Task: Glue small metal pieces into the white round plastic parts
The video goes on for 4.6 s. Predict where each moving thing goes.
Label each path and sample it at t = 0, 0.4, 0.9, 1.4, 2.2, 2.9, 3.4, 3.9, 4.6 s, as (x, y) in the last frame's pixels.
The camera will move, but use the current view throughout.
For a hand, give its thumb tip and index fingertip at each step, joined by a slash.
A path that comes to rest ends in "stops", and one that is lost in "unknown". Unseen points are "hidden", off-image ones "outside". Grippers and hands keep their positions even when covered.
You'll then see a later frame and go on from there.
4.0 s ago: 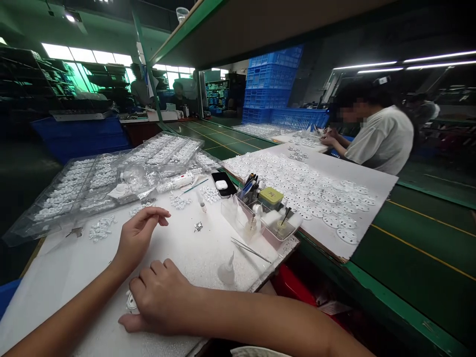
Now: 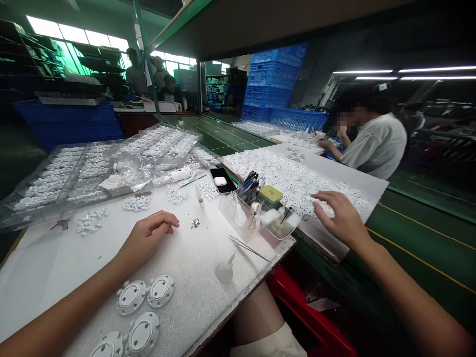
white round plastic part: hidden (313, 215) (307, 215) (310, 211) (148, 257) (149, 241) stops
white round plastic part: hidden hidden hidden (315, 215) (261, 234) (169, 267) (174, 268) stops
small bunch of white round plastic parts: hidden hidden hidden hidden hidden hidden (338, 218) (318, 209) (322, 212)
left hand: (170, 222)/(177, 228) (169, 223)/(176, 228) (169, 223)/(177, 230) (170, 223)/(177, 231) (169, 260)/(181, 239) (158, 247)/(161, 245) (160, 245)/(161, 246) stops
right hand: (315, 207)/(312, 201) (303, 220)/(301, 210) (300, 218)/(300, 210) (303, 212)/(310, 209) (142, 301)/(168, 249) (147, 353)/(154, 308) (326, 213)/(335, 211) (307, 208)/(315, 208) (309, 210)/(322, 213)

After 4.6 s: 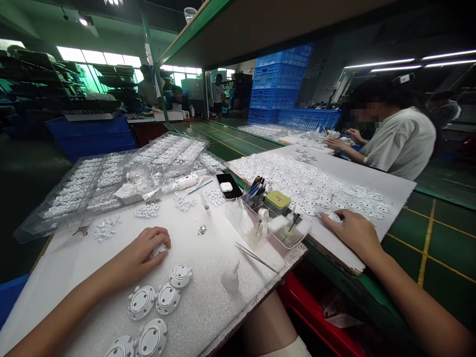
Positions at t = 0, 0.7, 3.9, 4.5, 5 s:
white round plastic part: (158, 249) (152, 238) stops
small bunch of white round plastic parts: (335, 217) outside hidden hidden hidden
left hand: (168, 250)/(170, 252) (172, 329)/(190, 294) (179, 264)/(183, 244) (176, 269)/(184, 246) (179, 262)/(183, 243)
right hand: (321, 215)/(335, 219) outside unknown

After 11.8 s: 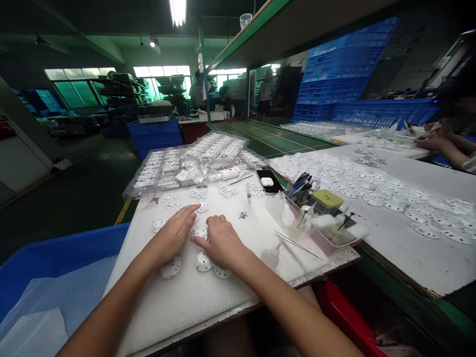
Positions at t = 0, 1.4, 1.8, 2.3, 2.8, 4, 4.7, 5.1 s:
pair of white round plastic parts: (212, 265) (212, 265) (212, 265) (208, 253) (203, 242) hidden hidden hidden
small bunch of white round plastic parts: hidden (412, 229) (402, 227) (375, 254) (319, 309) (218, 265) stops
small bunch of white round plastic parts: hidden hidden hidden hidden hidden (471, 225) (454, 225) (475, 217)
left hand: (194, 213)/(198, 205) (229, 264)/(238, 246) (220, 266)/(233, 245) (215, 265)/(226, 245) (200, 257)/(218, 241) (229, 280)/(242, 254) stops
right hand: (196, 241)/(207, 233) (399, 226)/(399, 222) (387, 223)/(395, 222) unknown

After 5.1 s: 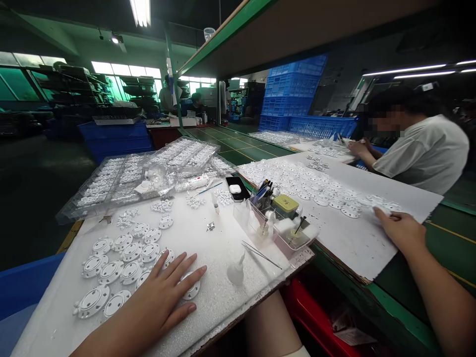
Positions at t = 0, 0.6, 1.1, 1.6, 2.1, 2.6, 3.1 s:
small bunch of white round plastic parts: (383, 208) (287, 228) (166, 253) (174, 254) stops
small bunch of white round plastic parts: hidden hidden hidden hidden (330, 204) (344, 213) (174, 320)
left hand: (192, 301)/(208, 271) (181, 338)/(205, 282) outside/(210, 321) (181, 351)/(212, 320) (190, 341)/(212, 309) (188, 341)/(210, 311) (187, 323)/(205, 292)

